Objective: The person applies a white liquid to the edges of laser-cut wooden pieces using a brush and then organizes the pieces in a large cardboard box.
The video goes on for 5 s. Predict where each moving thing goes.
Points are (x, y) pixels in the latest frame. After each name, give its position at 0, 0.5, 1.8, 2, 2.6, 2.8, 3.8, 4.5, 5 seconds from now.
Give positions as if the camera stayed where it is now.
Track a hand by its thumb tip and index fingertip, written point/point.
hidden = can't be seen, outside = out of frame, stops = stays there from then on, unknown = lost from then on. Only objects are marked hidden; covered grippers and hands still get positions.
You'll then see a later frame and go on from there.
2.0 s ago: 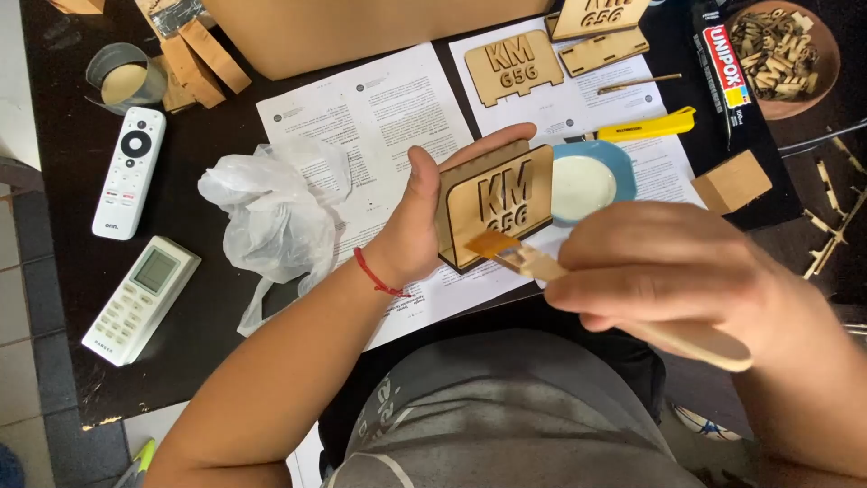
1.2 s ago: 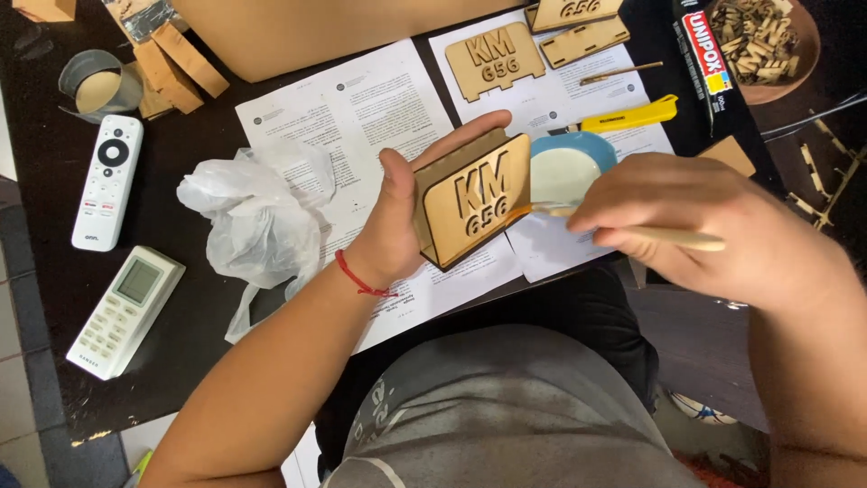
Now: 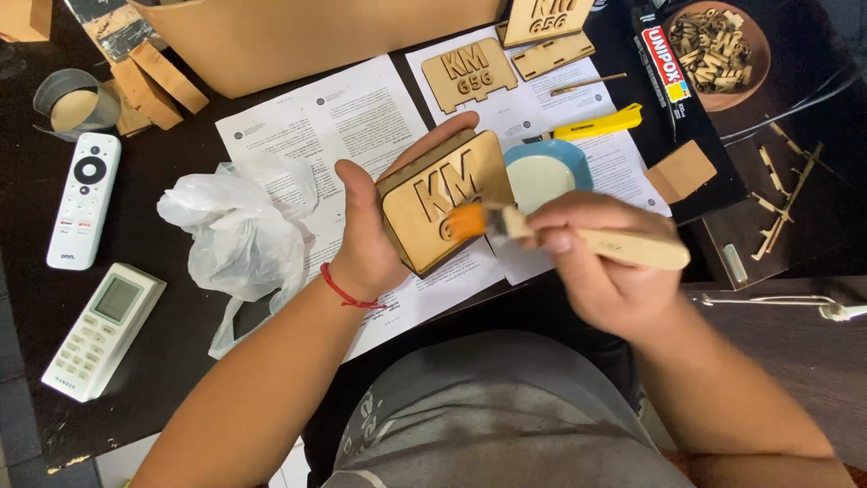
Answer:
flat wooden paintbrush with orange bristles: (566, 237) (616, 243) (619, 221) (620, 225) (593, 228) (606, 223) (582, 212) (623, 235) (546, 290)
right hand: (555, 237)/(541, 222) (595, 239)/(583, 227) (604, 213)/(586, 217) (602, 235)/(609, 203) (592, 222)/(585, 209) (594, 214)/(597, 205) (565, 210)/(552, 199) (615, 238)/(619, 216) (534, 299)/(514, 279)

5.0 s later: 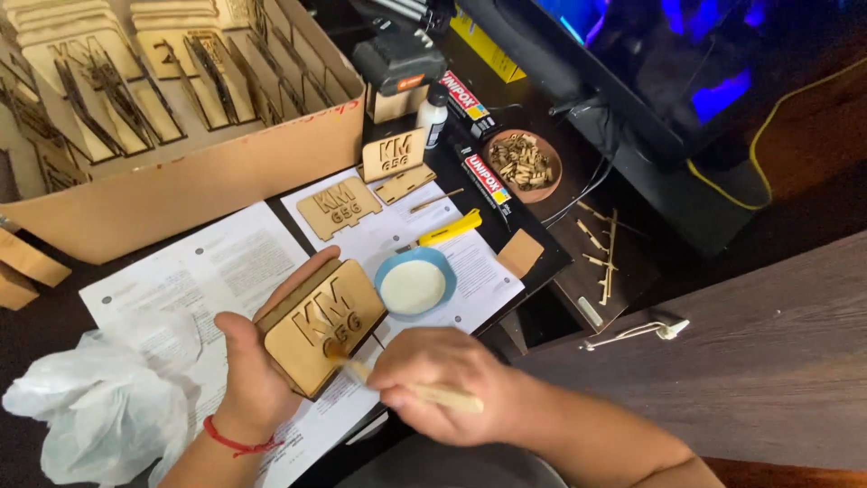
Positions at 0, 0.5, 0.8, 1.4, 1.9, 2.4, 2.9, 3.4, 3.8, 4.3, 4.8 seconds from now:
wooden KM 656 napkin holder: (321, 327) (310, 318) (308, 324) (307, 327) (305, 330) (302, 330) (310, 332) (306, 332) (309, 333) (311, 333) (305, 322)
flat wooden paintbrush with orange bristles: (401, 385) (471, 311) (458, 329) (410, 367) (417, 329) (390, 342) (377, 283) (389, 321) (383, 297) (450, 315) (437, 303)
left hand: (220, 315)/(330, 256) (204, 309)/(319, 246) (202, 318)/(319, 248) (204, 326)/(317, 254) (200, 329)/(318, 253) (200, 326)/(313, 254) (206, 320)/(324, 258) (205, 321)/(321, 259) (211, 318)/(330, 261) (204, 314)/(335, 262) (190, 294)/(323, 253)
right hand: (391, 397)/(376, 383) (461, 320)/(451, 301) (454, 341)/(434, 307) (397, 375)/(375, 356) (411, 335)/(391, 318) (372, 347)/(364, 330) (345, 288)/(343, 282) (368, 324)/(362, 319) (354, 301)/(345, 299) (418, 311)/(416, 292) (417, 307)/(406, 288)

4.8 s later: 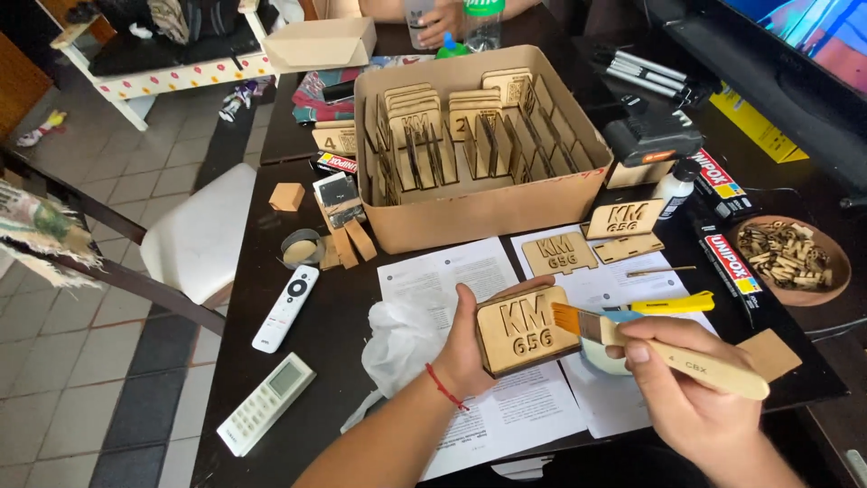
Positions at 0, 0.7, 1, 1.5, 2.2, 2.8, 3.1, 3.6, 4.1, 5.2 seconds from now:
flat wooden paintbrush with orange bristles: (657, 351) (615, 350) (609, 352) (611, 374) (634, 351) (605, 371) (625, 352) (665, 358) (622, 352) (635, 353)
right hand: (635, 348)/(627, 328) (595, 349)/(585, 334) (584, 343)/(579, 329) (591, 367)/(584, 357) (607, 341)/(610, 333) (582, 361)/(585, 356) (599, 341)/(602, 328) (634, 345)/(638, 333) (596, 348)/(595, 342) (602, 341)/(603, 344)

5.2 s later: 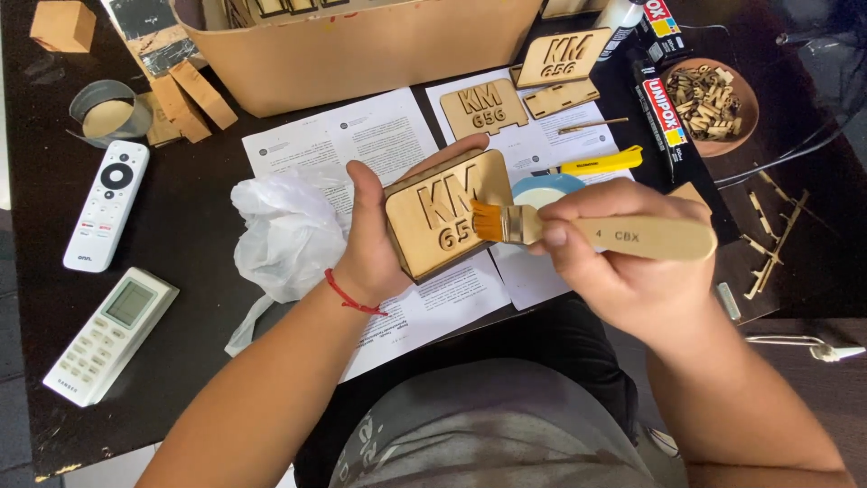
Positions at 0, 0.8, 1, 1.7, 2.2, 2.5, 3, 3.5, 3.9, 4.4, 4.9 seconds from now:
wooden KM 656 napkin holder: (448, 214) (454, 222) (457, 227) (459, 229) (465, 227) (465, 224) (467, 223) (455, 219) stops
flat wooden paintbrush with orange bristles: (591, 232) (556, 225) (568, 209) (636, 198) (632, 224) (563, 265) (694, 334) (570, 262) (581, 282) (549, 293) (540, 270)
left hand: (355, 166)/(483, 140) (366, 172)/(495, 152) (375, 176)/(495, 157) (373, 187)/(499, 156) (392, 215)/(489, 150) (394, 224)/(488, 149) (392, 217)/(490, 148) (366, 203)/(484, 137) (357, 192)/(478, 135) (375, 201)/(486, 144) (369, 199)/(481, 139)
right hand: (551, 221)/(550, 224) (532, 229)/(539, 207) (531, 217)/(536, 197) (580, 190)/(603, 168) (604, 207)/(611, 200) (535, 263)/(536, 244) (804, 394)/(689, 348) (544, 255)/(532, 226) (552, 279)/(523, 265) (522, 292)/(500, 267) (519, 269)/(503, 247)

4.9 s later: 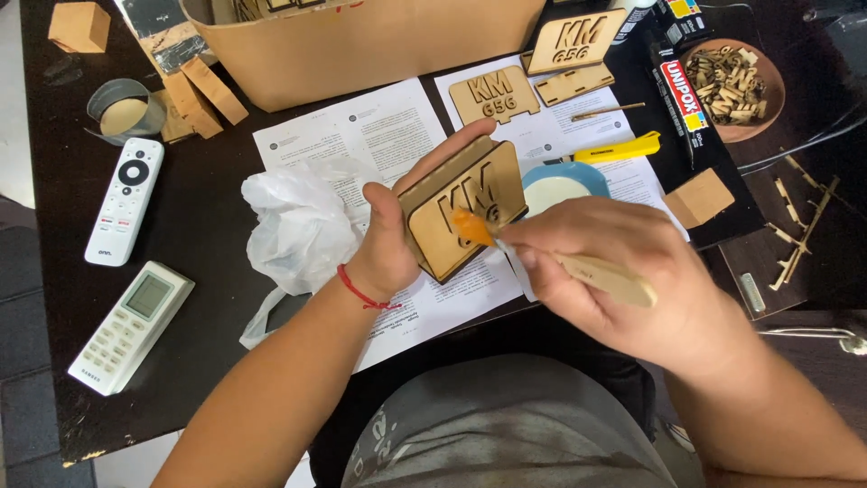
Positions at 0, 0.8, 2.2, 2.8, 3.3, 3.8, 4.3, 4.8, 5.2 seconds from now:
wooden KM 656 napkin holder: (463, 209) (464, 210) (476, 225) (471, 219) (470, 213) (470, 201) (475, 203) stops
flat wooden paintbrush with orange bristles: (549, 259) (604, 246) (573, 235) (678, 208) (581, 268) (595, 222) (618, 188) (597, 200) (640, 227)
left hand: (373, 188)/(488, 126) (368, 186)/(496, 130) (413, 209)/(509, 153) (393, 201)/(502, 140) (382, 199)/(492, 134) (405, 232)/(469, 115) (412, 242)/(476, 120) stops
right hand: (526, 258)/(510, 236) (564, 234)/(545, 214) (533, 225)/(514, 215) (647, 182)/(619, 175) (546, 260)/(524, 251) (541, 235)/(555, 204) (570, 175)/(569, 171) (556, 197)/(564, 180) (575, 237)/(583, 213)

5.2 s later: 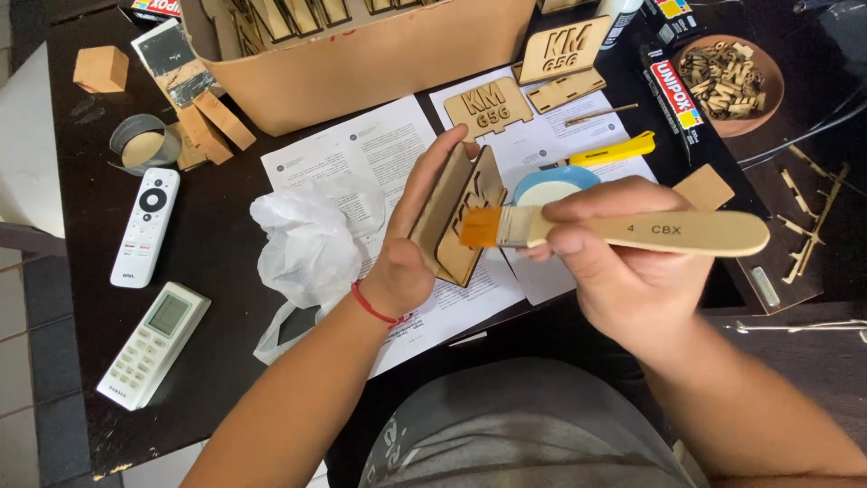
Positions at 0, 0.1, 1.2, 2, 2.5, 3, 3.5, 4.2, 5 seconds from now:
flat wooden paintbrush with orange bristles: (610, 229) (599, 238) (561, 251) (564, 268) (578, 240) (559, 248) (563, 248) (567, 243) (587, 249)
left hand: (393, 250)/(460, 135) (393, 252)/(460, 137) (369, 221)/(478, 145) (359, 202)/(482, 148) (367, 204)/(493, 157) (352, 195)/(481, 149) (355, 194)/(486, 149) (368, 194)/(487, 152) (371, 199)/(488, 151)
right hand: (550, 241)/(557, 219) (538, 242)/(550, 218) (515, 256)/(502, 235) (527, 277)/(519, 251) (522, 238)/(525, 215) (517, 247)/(518, 235) (508, 242)/(508, 223) (525, 248)/(523, 230) (545, 252)/(543, 234)

